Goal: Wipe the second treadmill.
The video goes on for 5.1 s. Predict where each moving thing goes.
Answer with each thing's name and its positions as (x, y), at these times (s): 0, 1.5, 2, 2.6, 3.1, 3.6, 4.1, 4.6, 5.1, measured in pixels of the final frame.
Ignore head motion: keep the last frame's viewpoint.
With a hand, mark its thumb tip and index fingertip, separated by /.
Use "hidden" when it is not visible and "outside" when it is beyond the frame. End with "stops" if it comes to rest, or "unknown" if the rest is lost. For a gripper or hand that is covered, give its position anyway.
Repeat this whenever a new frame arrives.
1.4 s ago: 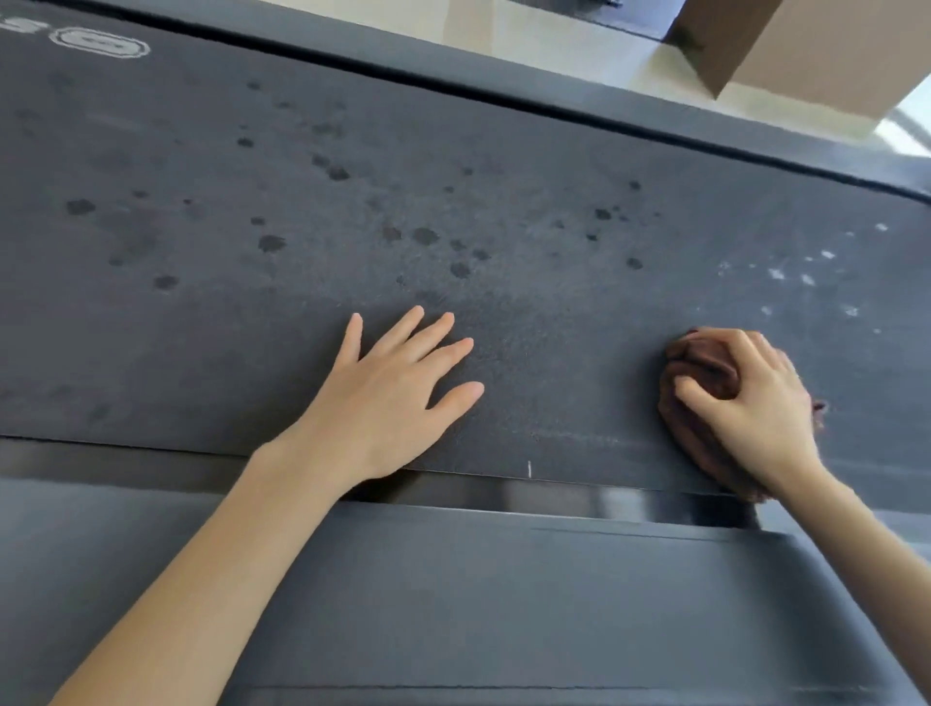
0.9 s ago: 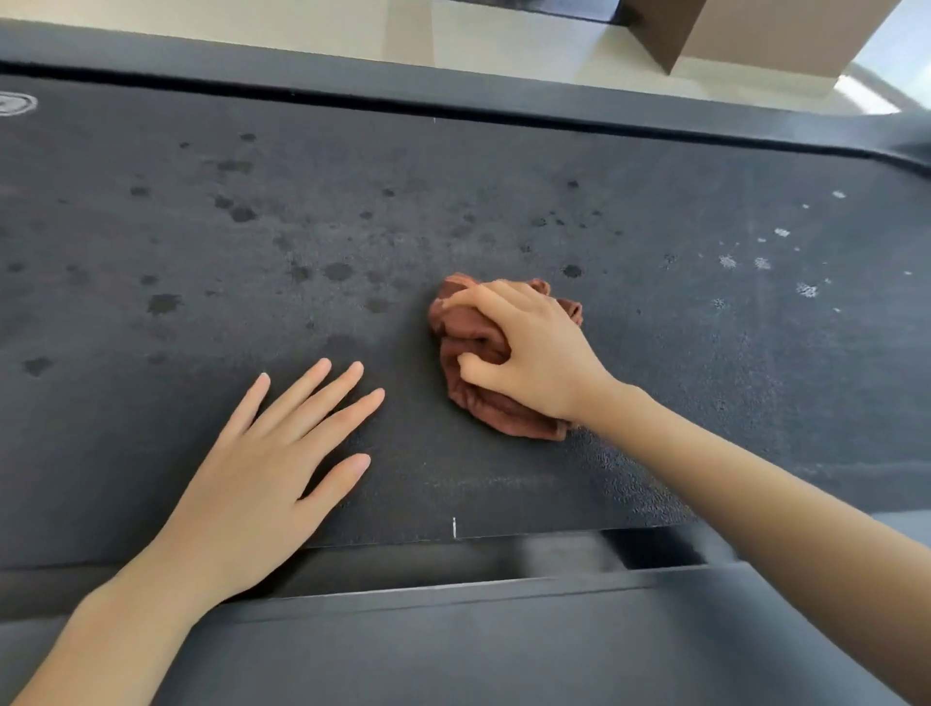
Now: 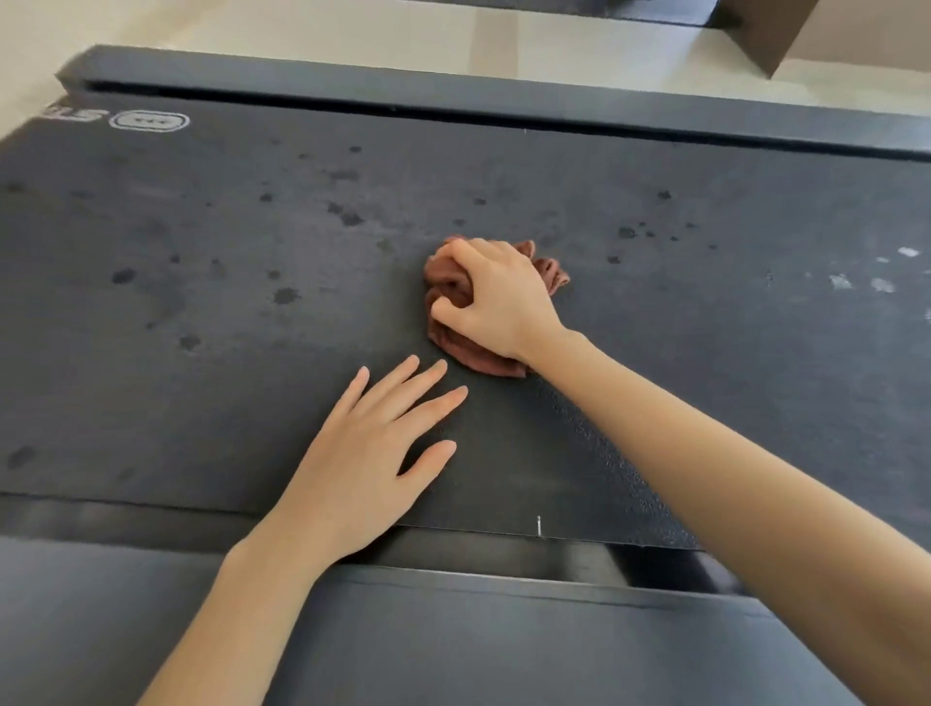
brown cleaning cloth: (483, 306) (355, 453) (278, 379) (289, 317) (298, 425) (51, 383) (53, 417) (124, 451) (211, 421)
left hand: (455, 435)/(472, 375) (110, 480)/(104, 410) (112, 475)/(105, 408) outside outside outside outside outside outside
right hand: (441, 299)/(446, 270) (303, 457)/(282, 406) (209, 377)/(221, 332) (215, 295)/(253, 263) (249, 416)/(234, 368) outside outside (71, 504)/(49, 463) (182, 464)/(159, 444)

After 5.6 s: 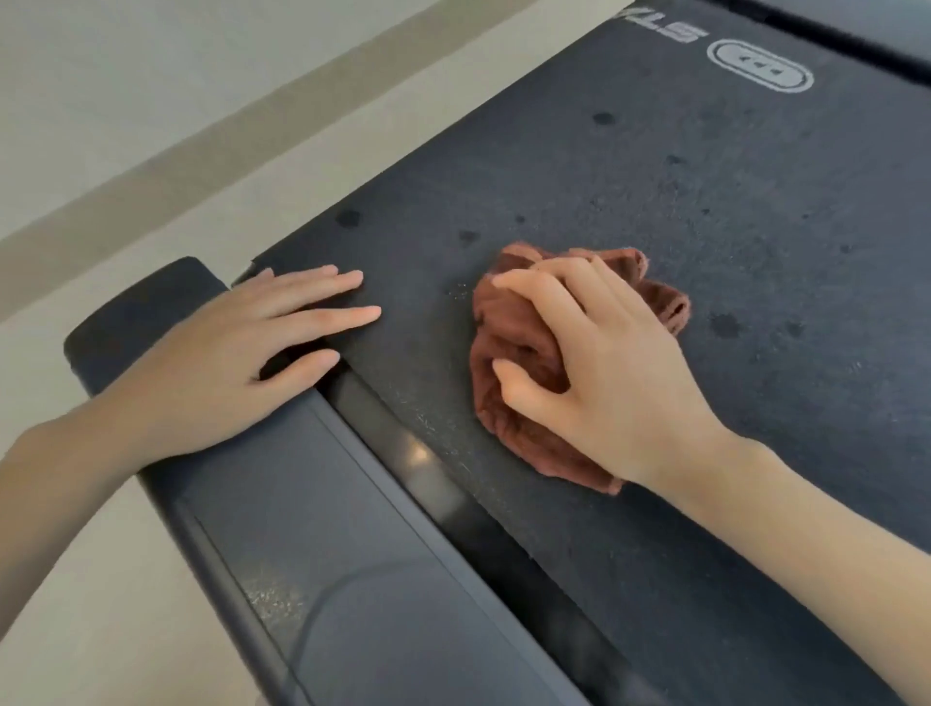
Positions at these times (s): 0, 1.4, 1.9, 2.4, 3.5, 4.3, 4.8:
brown cleaning cloth: (560, 357) (359, 280) (343, 225) (377, 239) (682, 367) (516, 210) (451, 246)
left hand: (335, 349)/(382, 310) (226, 282)/(261, 247) (186, 264)/(190, 193) (212, 271)/(252, 260) (422, 308)/(449, 234) (365, 267)/(356, 191) (338, 264)/(339, 191)
right hand: (501, 358)/(503, 295) (323, 276)/(322, 223) (286, 224)/(301, 191) (329, 218)/(343, 175) (637, 322)/(672, 274) (463, 167)/(502, 132) (400, 220)/(427, 179)

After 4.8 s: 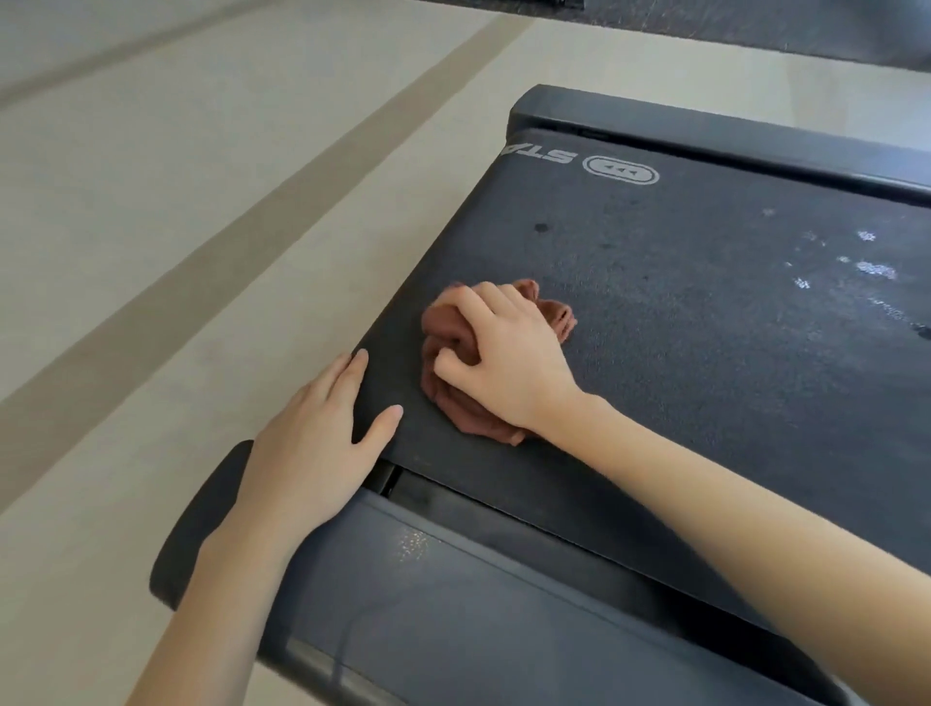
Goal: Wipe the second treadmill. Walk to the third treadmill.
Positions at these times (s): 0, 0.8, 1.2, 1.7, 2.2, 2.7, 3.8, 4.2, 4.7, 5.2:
brown cleaning cloth: (486, 357) (547, 467) (490, 452) (435, 440) (378, 416) outside hidden hidden hidden hidden
left hand: (398, 401)/(365, 337) (386, 475)/(374, 393) (306, 461)/(355, 392) (332, 465)/(351, 386) (256, 459)/(289, 384) outside unknown
right hand: (440, 348)/(446, 309) (510, 515)/(477, 461) (447, 481)/(434, 435) (389, 433)/(420, 394) (335, 433)/(359, 402) outside unknown

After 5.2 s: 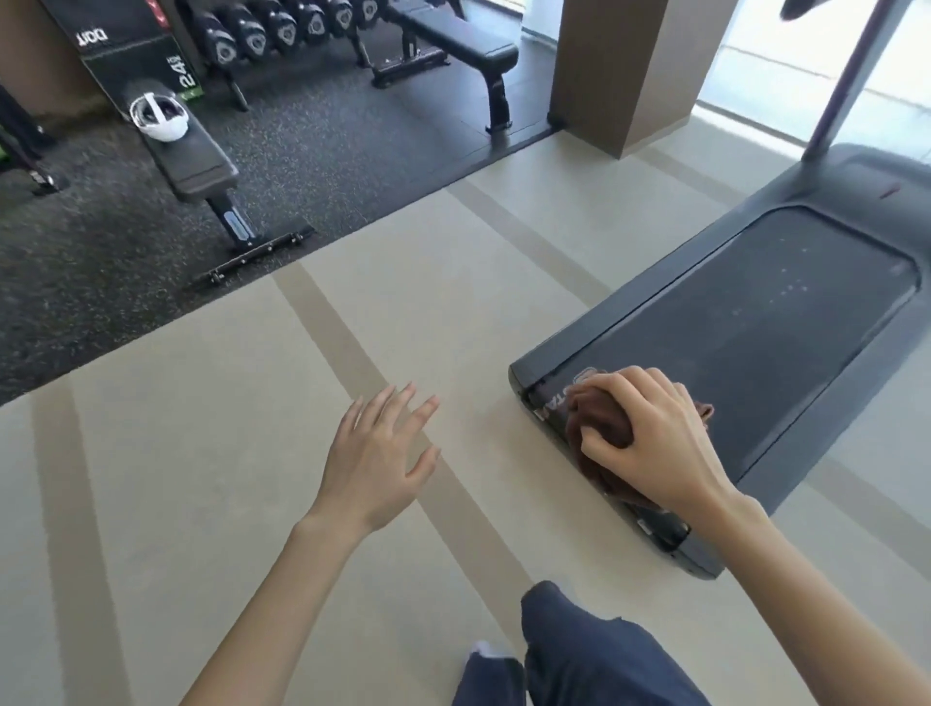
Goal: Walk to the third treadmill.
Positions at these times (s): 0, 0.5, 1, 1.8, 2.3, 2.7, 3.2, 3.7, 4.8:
brown cleaning cloth: (620, 438) (586, 293) (549, 199) (521, 117) (595, 58) (598, 16) (627, 6) (691, 12) (734, 183)
left hand: (435, 444)/(437, 393) (458, 279)/(469, 262) (482, 195)/(500, 175) (480, 101)/(500, 86) (553, 56)/(575, 42) (566, 25)/(587, 16) (609, 19)/(628, 12) (677, 19)/(697, 15) (726, 176)/(740, 178)
right hand: (587, 425)/(580, 393) (563, 276)/(570, 259) (532, 178)/(544, 180) (514, 109)/(527, 100) (590, 51)/(602, 42) outside/(610, 12) outside/(639, 4) outside/(702, 10) (737, 177)/(745, 180)

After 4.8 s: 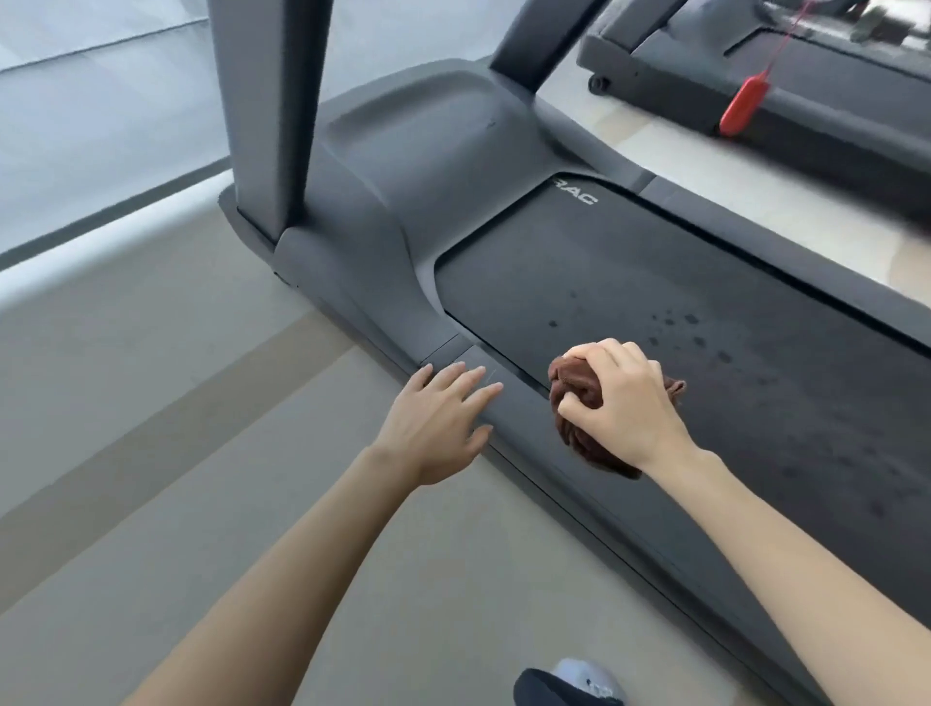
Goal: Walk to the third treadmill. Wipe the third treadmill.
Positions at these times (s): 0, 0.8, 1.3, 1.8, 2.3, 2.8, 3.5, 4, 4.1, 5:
brown cleaning cloth: (601, 410) (572, 353) (564, 316) (554, 277) (562, 271) (519, 279) (517, 290) (560, 337) (616, 342) (647, 400)
left hand: (491, 418)/(502, 373) (507, 347)/(511, 318) (507, 344)/(509, 317) (481, 317)/(478, 299) (438, 297)/(437, 283) (433, 296)/(431, 278) (431, 291)/(429, 276) (431, 288)/(430, 277) (432, 289)/(430, 279) (591, 349)/(592, 319)
right hand: (568, 394)/(563, 366) (543, 342)/(551, 324) (538, 311)/(547, 296) (529, 262)/(544, 249) (540, 258)/(549, 242) (501, 286)/(494, 264) (497, 290)/(495, 272) (543, 342)/(538, 320) (595, 339)/(596, 317) (613, 381)/(631, 371)

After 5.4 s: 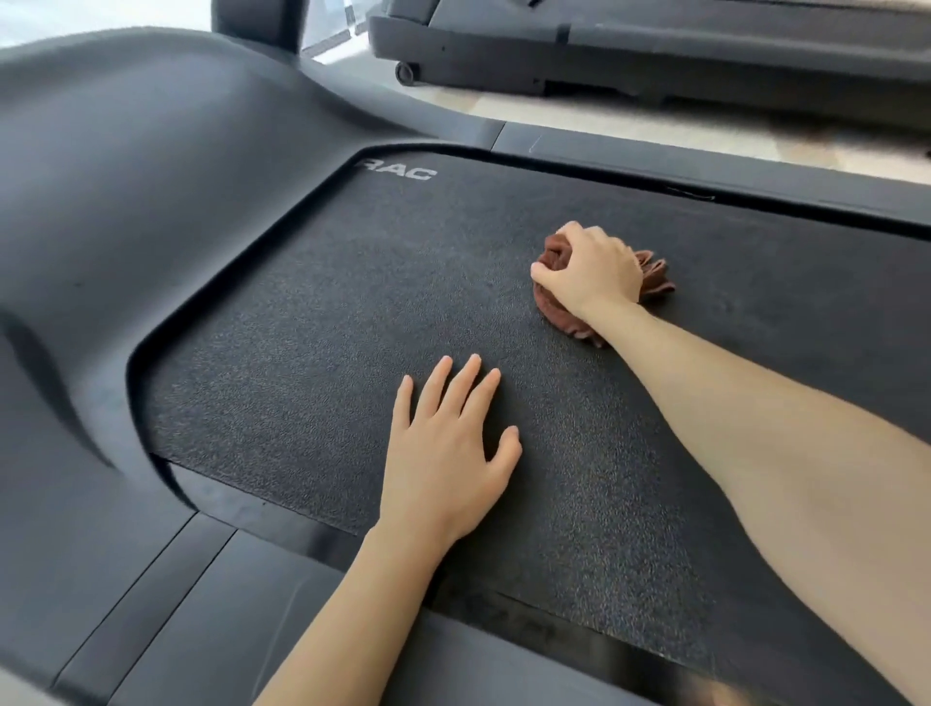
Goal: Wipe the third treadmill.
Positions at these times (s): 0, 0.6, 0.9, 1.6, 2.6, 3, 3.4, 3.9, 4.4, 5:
brown cleaning cloth: (586, 287) (658, 459) (659, 308) (765, 484) outside outside outside (720, 395) (826, 373) (912, 470)
left hand: (513, 424)/(495, 363) (511, 431)/(492, 367) (511, 426)/(492, 369) (627, 530)/(628, 455) (741, 498)/(726, 424) (721, 491)/(685, 421) (702, 489)/(685, 422) (679, 464)/(638, 390) (714, 493)/(658, 402) (797, 516)/(706, 429)
right hand: (534, 265)/(559, 248) (596, 419)/(594, 385) (617, 274)/(640, 260) (715, 435)/(728, 398) outside outside/(928, 535) outside (663, 376)/(671, 349) (770, 350)/(780, 315) (824, 458)/(844, 402)

